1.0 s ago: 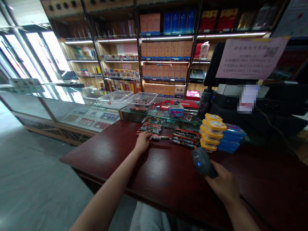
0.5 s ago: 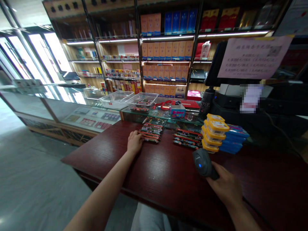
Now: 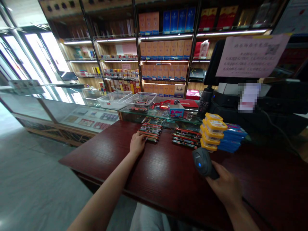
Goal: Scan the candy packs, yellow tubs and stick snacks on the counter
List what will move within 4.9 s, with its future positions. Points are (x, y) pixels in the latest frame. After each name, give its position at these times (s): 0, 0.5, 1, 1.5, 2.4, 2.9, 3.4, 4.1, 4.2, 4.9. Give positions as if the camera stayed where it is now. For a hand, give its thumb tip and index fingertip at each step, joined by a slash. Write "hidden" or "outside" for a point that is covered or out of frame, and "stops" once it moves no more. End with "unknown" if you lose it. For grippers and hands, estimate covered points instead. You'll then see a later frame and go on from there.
red and green stick snack: (184, 144) (184, 144) (186, 146) (186, 150) (180, 139) (179, 137) (158, 139) (147, 142) (148, 142) (145, 141)
left hand: (145, 139)/(147, 137) (174, 145)/(178, 141) (180, 146)/(179, 147) (181, 150)/(180, 149) (174, 144)/(174, 142) (173, 143)/(174, 141) (150, 140)/(153, 136) (140, 142)/(141, 135) (141, 142)/(141, 135) (162, 145)/(163, 135)
right hand: (208, 171)/(209, 162) (209, 171)/(209, 161) (210, 170)/(209, 161) (208, 171)/(209, 162) (199, 172)/(198, 164) (206, 168)/(207, 159) (208, 170)/(209, 162) stops

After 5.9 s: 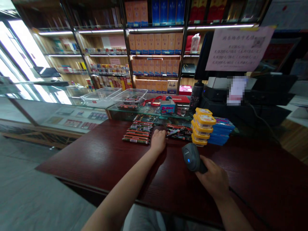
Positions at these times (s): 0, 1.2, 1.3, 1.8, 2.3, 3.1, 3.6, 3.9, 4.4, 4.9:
dark gray barcode scanner: (193, 158) (184, 162) (184, 162) (188, 159) (193, 159) (191, 160) (192, 158) (191, 158) stops
red and green stick snack: (174, 133) (164, 135) (163, 136) (164, 135) (148, 126) (143, 121) stops
left hand: (166, 138)/(167, 137) (159, 143)/(159, 140) (159, 143)/(160, 140) (159, 143)/(160, 139) (144, 128)/(146, 125) (136, 123)/(138, 123) (146, 122)/(149, 119) (168, 134)/(170, 135) (169, 143)/(170, 142) (166, 147)/(166, 145)
right hand: (198, 165)/(197, 157) (181, 172)/(181, 162) (180, 173)/(180, 163) (189, 168)/(188, 159) (196, 166)/(197, 157) (197, 167)/(195, 158) (197, 166)/(195, 157) (197, 165)/(195, 157) (197, 165)/(195, 157) (192, 166)/(191, 157)

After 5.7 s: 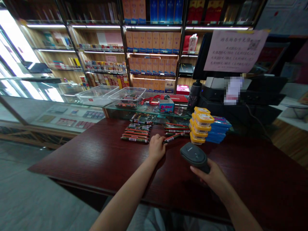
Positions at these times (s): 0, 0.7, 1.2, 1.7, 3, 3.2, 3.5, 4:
red and green stick snack: (173, 137) (153, 124) (142, 122) stops
red and green stick snack: hidden (176, 135) (176, 135) (176, 135) (172, 134) (173, 135) (169, 134) (169, 135)
left hand: (165, 144)/(165, 141) (142, 127)/(145, 125) (132, 124)/(135, 124) (139, 123)/(142, 119) (165, 143)/(164, 140) (168, 142)/(167, 140) (167, 138)/(167, 143) (164, 137)/(166, 144)
right hand: (191, 166)/(192, 162) (195, 163)/(195, 155) (195, 164)/(193, 155) (195, 163)/(193, 155) (195, 163)/(194, 154) (195, 164)/(194, 155) (191, 164)/(190, 156) (190, 166)/(189, 157)

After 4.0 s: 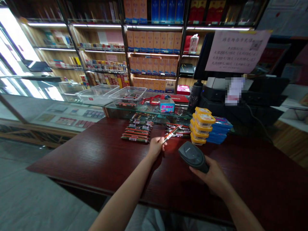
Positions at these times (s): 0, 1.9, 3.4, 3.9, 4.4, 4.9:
red and green stick snack: (170, 135) (143, 125) (141, 126) (141, 126) (141, 126) hidden
red and green stick snack: hidden (177, 135) (169, 136) (168, 136) (169, 134) (151, 124)
left hand: (164, 137)/(166, 144) (140, 123)/(137, 121) (162, 143)/(162, 140) (161, 143)/(162, 140) (161, 141)/(162, 138) (141, 129)/(146, 124)
right hand: (191, 167)/(190, 158) (196, 162)/(196, 155) (189, 163)/(190, 157) (189, 165)/(189, 158) (193, 161)/(192, 154) (194, 163)/(193, 156)

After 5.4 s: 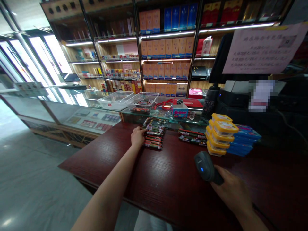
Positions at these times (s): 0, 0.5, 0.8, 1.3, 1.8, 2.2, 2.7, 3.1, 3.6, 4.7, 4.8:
red and green stick snack: (192, 142) (192, 142) (192, 142) (193, 143) (184, 142) (181, 141) (180, 142) (182, 144) (155, 133) (152, 137) (152, 137)
left hand: (143, 134)/(147, 130) (152, 133)/(155, 128) (179, 140)/(183, 137) (181, 144)/(184, 142) (176, 143)/(176, 142) (175, 141)/(175, 143) (175, 141)/(175, 142) (176, 142)/(174, 142) (143, 128)/(145, 131) (148, 143)/(148, 141) (149, 143)/(149, 141)
right hand: (213, 176)/(211, 167) (213, 175)/(211, 166) (214, 175)/(211, 166) (215, 175)/(211, 167) (213, 178)/(210, 168) (205, 178)/(205, 169) (204, 177)/(205, 170) (215, 177)/(213, 166) stops

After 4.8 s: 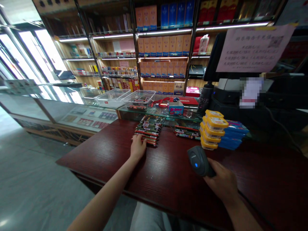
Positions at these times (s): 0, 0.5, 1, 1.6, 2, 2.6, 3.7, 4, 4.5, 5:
dark gray barcode scanner: (200, 162) (200, 162) (200, 161) (200, 161) (200, 161) (205, 156) (203, 159) stops
red and green stick snack: (188, 136) (188, 136) (188, 136) (189, 138) (184, 139) (178, 136) (175, 133) (155, 133) (146, 135) (146, 135)
left hand: (145, 139)/(145, 137) (146, 141)/(146, 138) (156, 139)/(157, 136) (182, 137)/(182, 136) (173, 145)/(173, 144) (168, 143)/(170, 140) (163, 138)/(166, 134) (143, 136)/(146, 131) (134, 137)/(138, 132) (133, 136)/(138, 131)
right hand: (206, 170)/(204, 160) (205, 169)/(205, 160) (205, 168)/(205, 159) (207, 168)/(205, 159) (206, 169)/(204, 159) (200, 165)/(202, 162) (207, 167)/(207, 158) stops

